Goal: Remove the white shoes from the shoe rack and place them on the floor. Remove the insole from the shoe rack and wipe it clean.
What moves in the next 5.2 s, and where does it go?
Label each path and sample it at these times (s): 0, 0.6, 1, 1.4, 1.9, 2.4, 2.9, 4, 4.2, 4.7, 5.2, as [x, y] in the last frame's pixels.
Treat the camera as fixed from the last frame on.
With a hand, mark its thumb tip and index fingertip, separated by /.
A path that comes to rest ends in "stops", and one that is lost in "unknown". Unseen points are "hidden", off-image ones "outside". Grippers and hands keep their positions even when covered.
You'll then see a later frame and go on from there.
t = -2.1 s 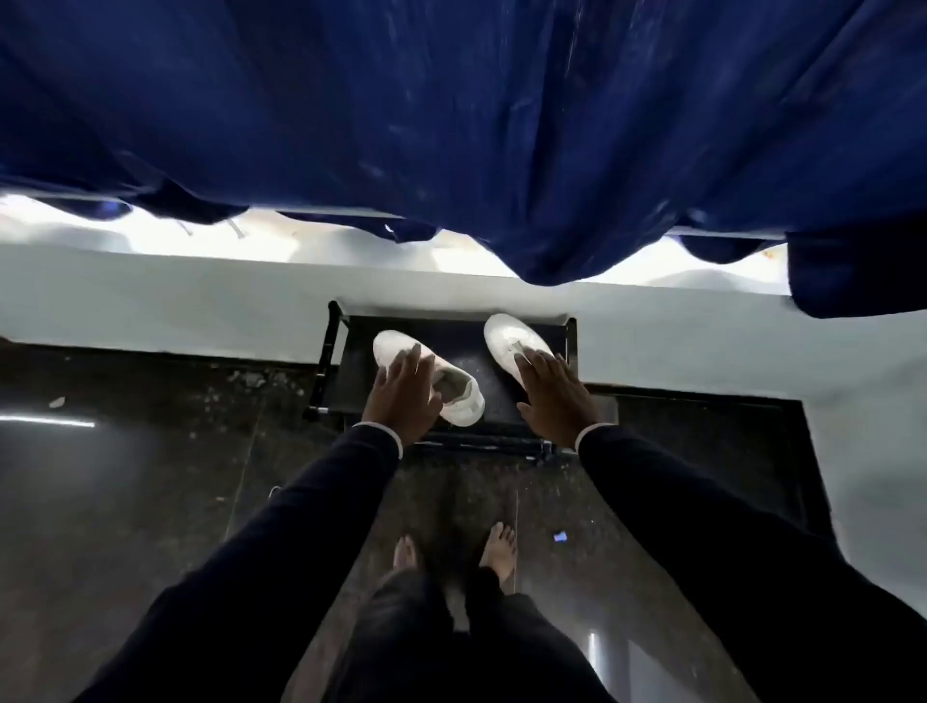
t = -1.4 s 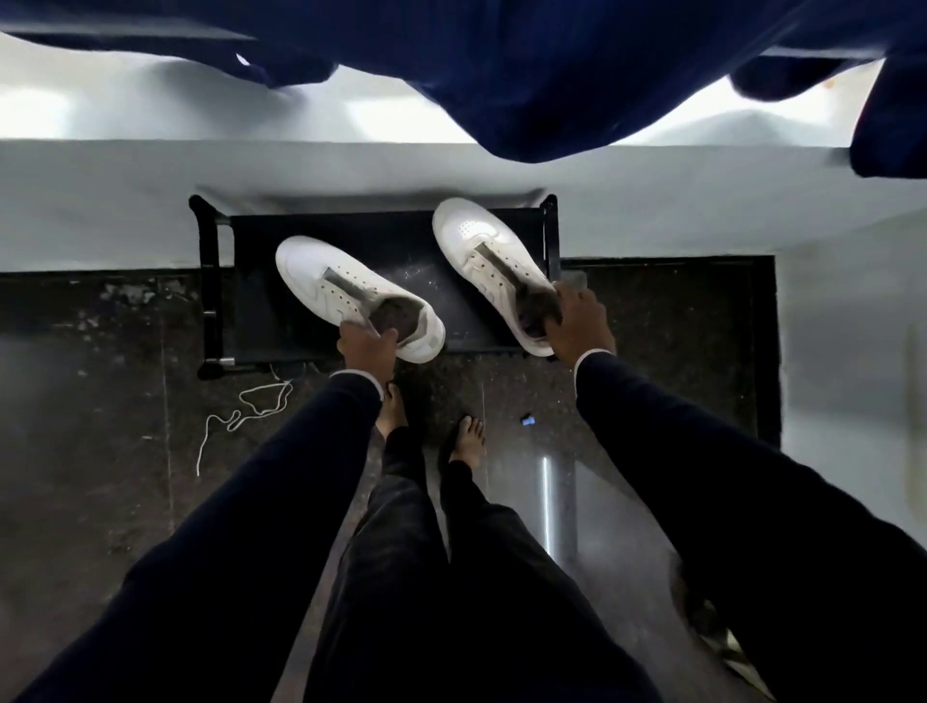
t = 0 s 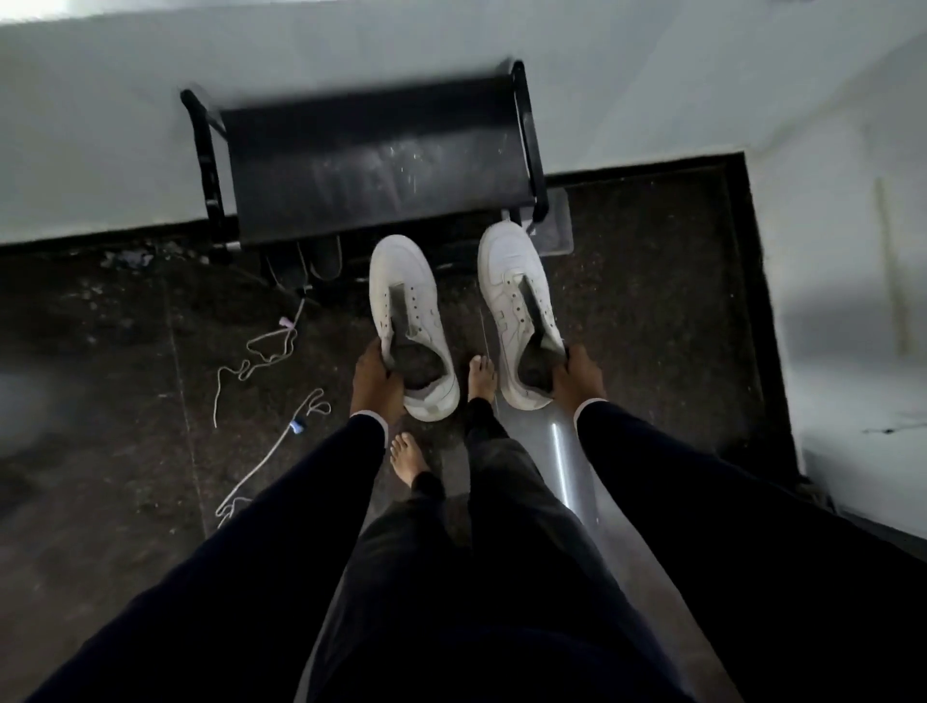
white sneaker (left foot): [413, 326] [469, 357] [464, 346] [470, 334] stops
white sneaker (right foot): [520, 313] [516, 353] [500, 336] [499, 328] stops
black insole: [287, 265] [287, 265] [287, 265] [287, 265] [287, 265] [287, 265] [287, 265] [312, 320] [340, 346] [448, 374] [569, 347]
left hand: [392, 375]/[400, 347] [456, 382]/[453, 370] [454, 367]/[448, 352] [460, 362]/[454, 342] [473, 373]/[464, 352] [426, 361]/[419, 335] [310, 309]/[317, 313] [339, 373]/[343, 374] [326, 384]/[345, 378] [445, 372]/[441, 367] [564, 344]/[563, 338]
right hand: [561, 366]/[560, 354] [538, 385]/[535, 381] [514, 360]/[515, 357] [511, 352]/[513, 353] [512, 361]/[515, 348] [465, 353]/[463, 330] [351, 317]/[343, 301] [332, 344]/[329, 342] [361, 369]/[358, 367] [472, 402]/[469, 397] [615, 340]/[609, 335]

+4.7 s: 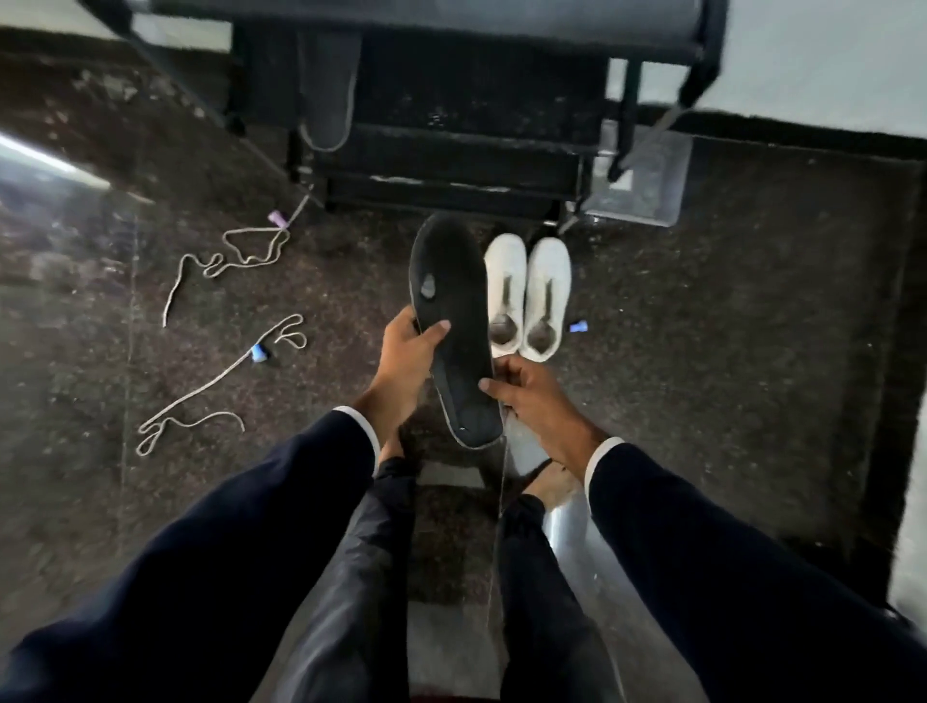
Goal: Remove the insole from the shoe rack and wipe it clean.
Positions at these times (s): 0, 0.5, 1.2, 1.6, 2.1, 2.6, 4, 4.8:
black insole: [455, 330] [651, 342] [691, 270] [702, 253] [659, 254] [637, 264] outside [506, 536]
crumpled white wipe: hidden [598, 162] [598, 162] [598, 162] [598, 162] [598, 164] outside [720, 478]
left hand: [450, 327]/[448, 318] [657, 336]/[658, 326] [695, 260]/[680, 258] [703, 248]/[696, 240] [660, 255]/[651, 247] [640, 269]/[627, 265] outside [481, 596]/[460, 554]
right hand: [479, 385]/[477, 376] [749, 353]/[736, 341] [771, 176]/[765, 174] [722, 152]/[713, 156] [631, 156]/[619, 158] [592, 165]/[596, 155] outside [759, 491]/[693, 456]

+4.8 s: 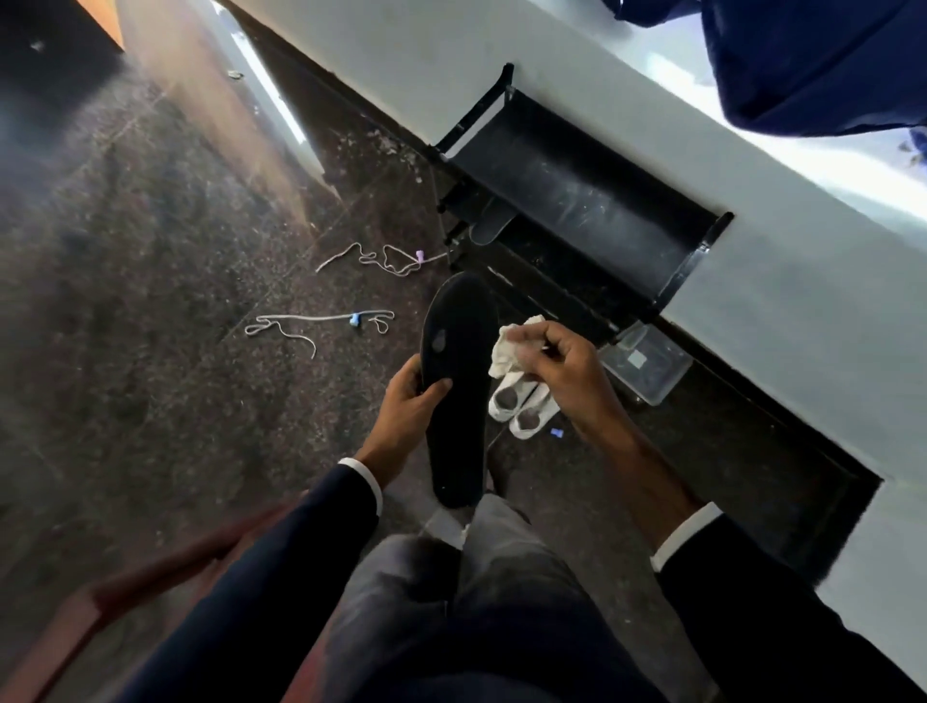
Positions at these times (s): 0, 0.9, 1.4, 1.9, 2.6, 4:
black insole: [458, 388] [415, 398] [437, 429] [432, 443] [418, 443] [418, 450]
crumpled white wipe: [511, 348] [461, 364] [474, 403] [448, 411] [441, 403] [465, 403]
left hand: [445, 384]/[450, 362] [415, 387]/[430, 361] [440, 419]/[455, 395] [435, 434]/[453, 406] [432, 427]/[451, 400] [431, 435]/[454, 403]
right hand: [516, 352]/[509, 341] [454, 365]/[467, 352] [474, 402]/[480, 397] [443, 413]/[447, 407] [445, 410]/[443, 401] [464, 409]/[466, 400]

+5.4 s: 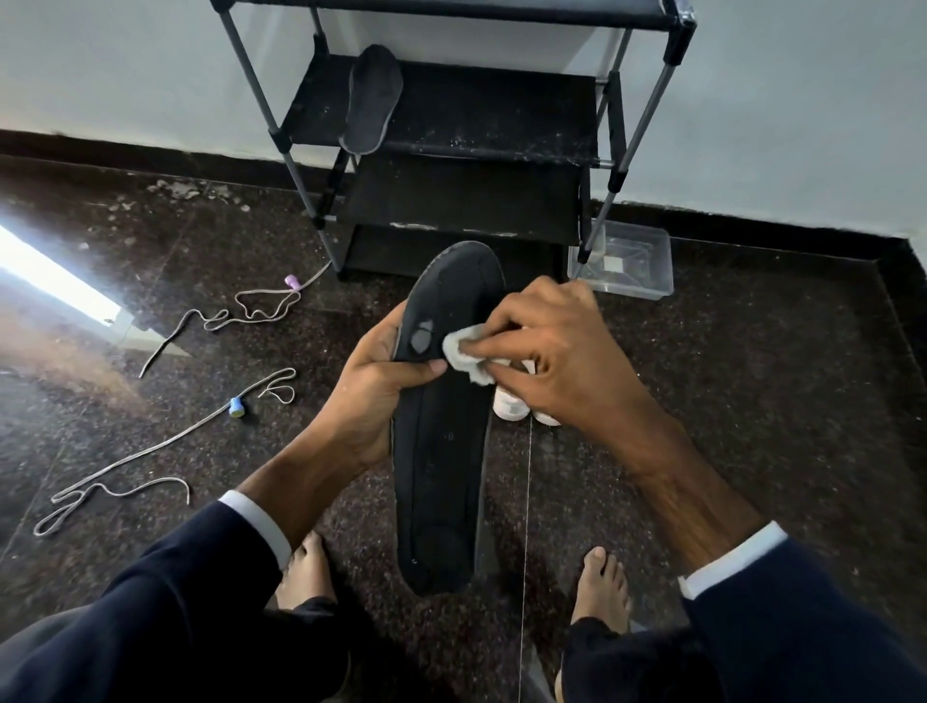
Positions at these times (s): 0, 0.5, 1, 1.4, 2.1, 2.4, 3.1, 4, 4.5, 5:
black insole: [445, 417] [456, 418] [466, 416] [473, 425] [466, 391] [446, 375] [435, 365] [431, 359] [466, 323] [471, 324]
crumpled white wipe: [468, 352] [460, 328] [428, 372] [452, 335] [463, 326] [419, 384] [422, 390] [422, 401] [438, 374] [431, 393]
left hand: [449, 368]/[461, 300] [408, 303]/[481, 321] [419, 304]/[480, 322] [427, 305]/[494, 311] [429, 305]/[504, 322] [403, 294]/[488, 315] [416, 296]/[464, 313] [406, 295]/[459, 310] [423, 303]/[496, 320] [428, 308]/[499, 323]
right hand: [479, 363]/[466, 343] [470, 338]/[461, 317] [436, 380]/[423, 365] [462, 343]/[455, 322] [469, 336]/[463, 317] [428, 389]/[422, 373] [434, 405]/[426, 386] [433, 420]/[423, 401] [443, 380]/[435, 363] [433, 388]/[430, 379]

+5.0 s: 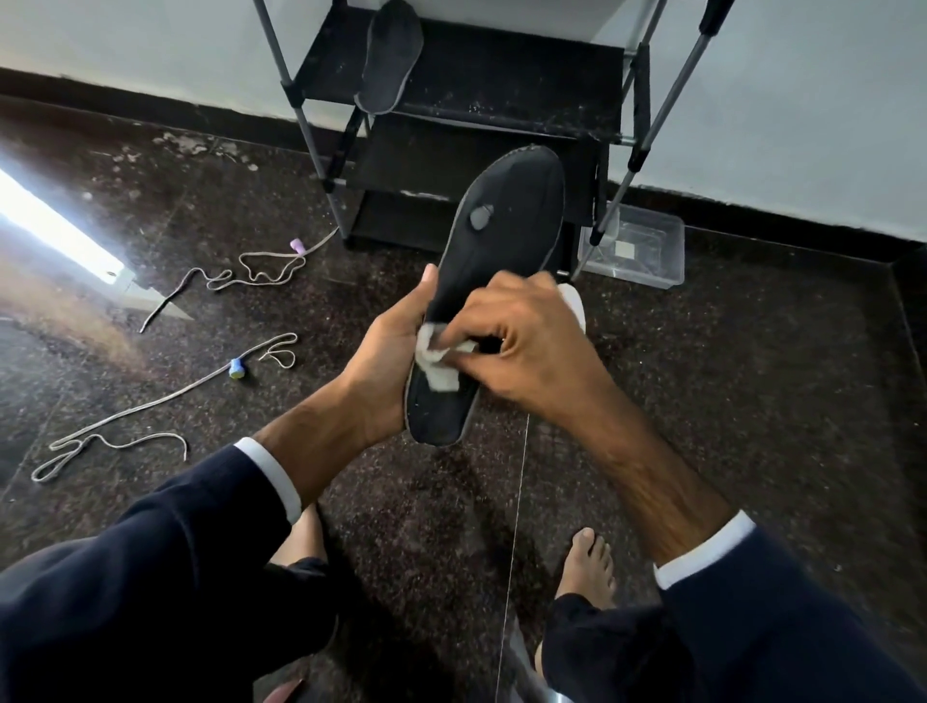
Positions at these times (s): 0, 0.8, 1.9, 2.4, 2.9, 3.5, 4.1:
black insole: [481, 290] [463, 269] [464, 241] [443, 251] [512, 276] [470, 374] [479, 396]
crumpled white wipe: [436, 357] [422, 374] [442, 346] [410, 409] [533, 266] [497, 323] [467, 282]
left hand: [438, 270]/[510, 290] [419, 257]/[486, 278] [401, 252]/[474, 275] [392, 258]/[461, 280] [506, 360]/[520, 286] [462, 293]/[487, 277] [483, 316]/[493, 265]
right hand: [439, 352]/[436, 343] [431, 377]/[436, 368] [450, 363]/[450, 349] [420, 419]/[408, 408] [524, 265]/[527, 267] [492, 324]/[493, 319] [483, 296]/[472, 266]

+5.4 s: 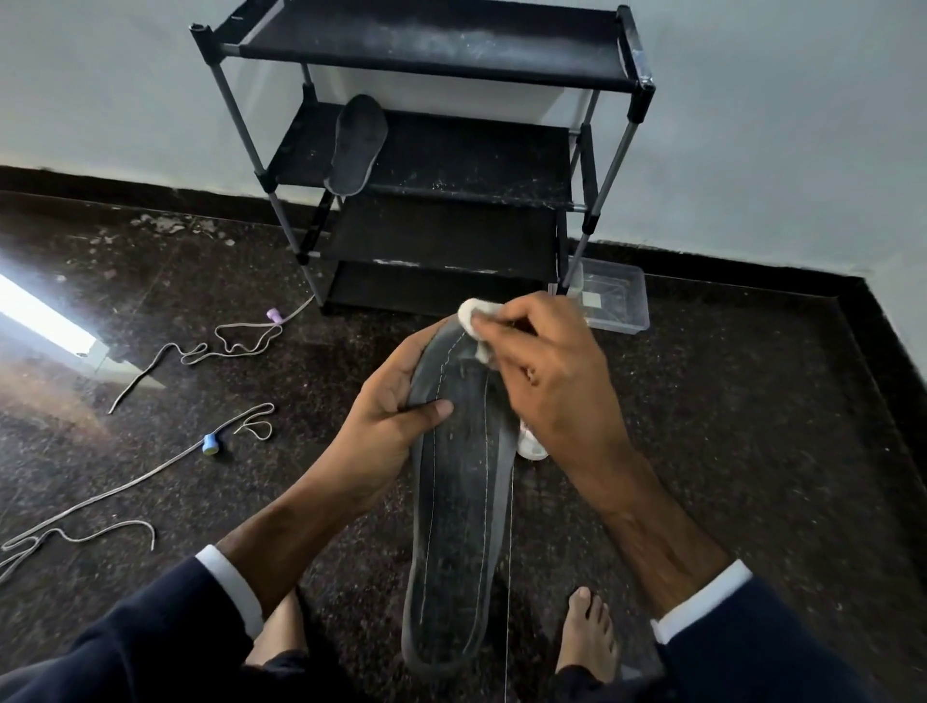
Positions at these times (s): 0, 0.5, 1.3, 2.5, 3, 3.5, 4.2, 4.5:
black insole: [459, 488] [453, 481] [455, 502] [439, 474] [438, 468] [451, 456] [438, 434] [424, 436]
crumpled white wipe: [479, 325] [457, 339] [464, 335] [461, 343] [462, 342] [452, 351] [426, 401] [400, 416]
left hand: [451, 406]/[456, 328] [442, 392]/[443, 313] [459, 410]/[467, 334] [429, 389]/[434, 322] [432, 389]/[436, 331] [416, 364]/[439, 347] [378, 335]/[421, 334] [359, 330]/[396, 322]
right hand: [492, 338]/[483, 305] [473, 356]/[461, 324] [481, 341]/[469, 312] [480, 350]/[464, 324] [478, 353]/[465, 330] [465, 364]/[452, 338] [440, 411]/[424, 392] [421, 442]/[408, 420]

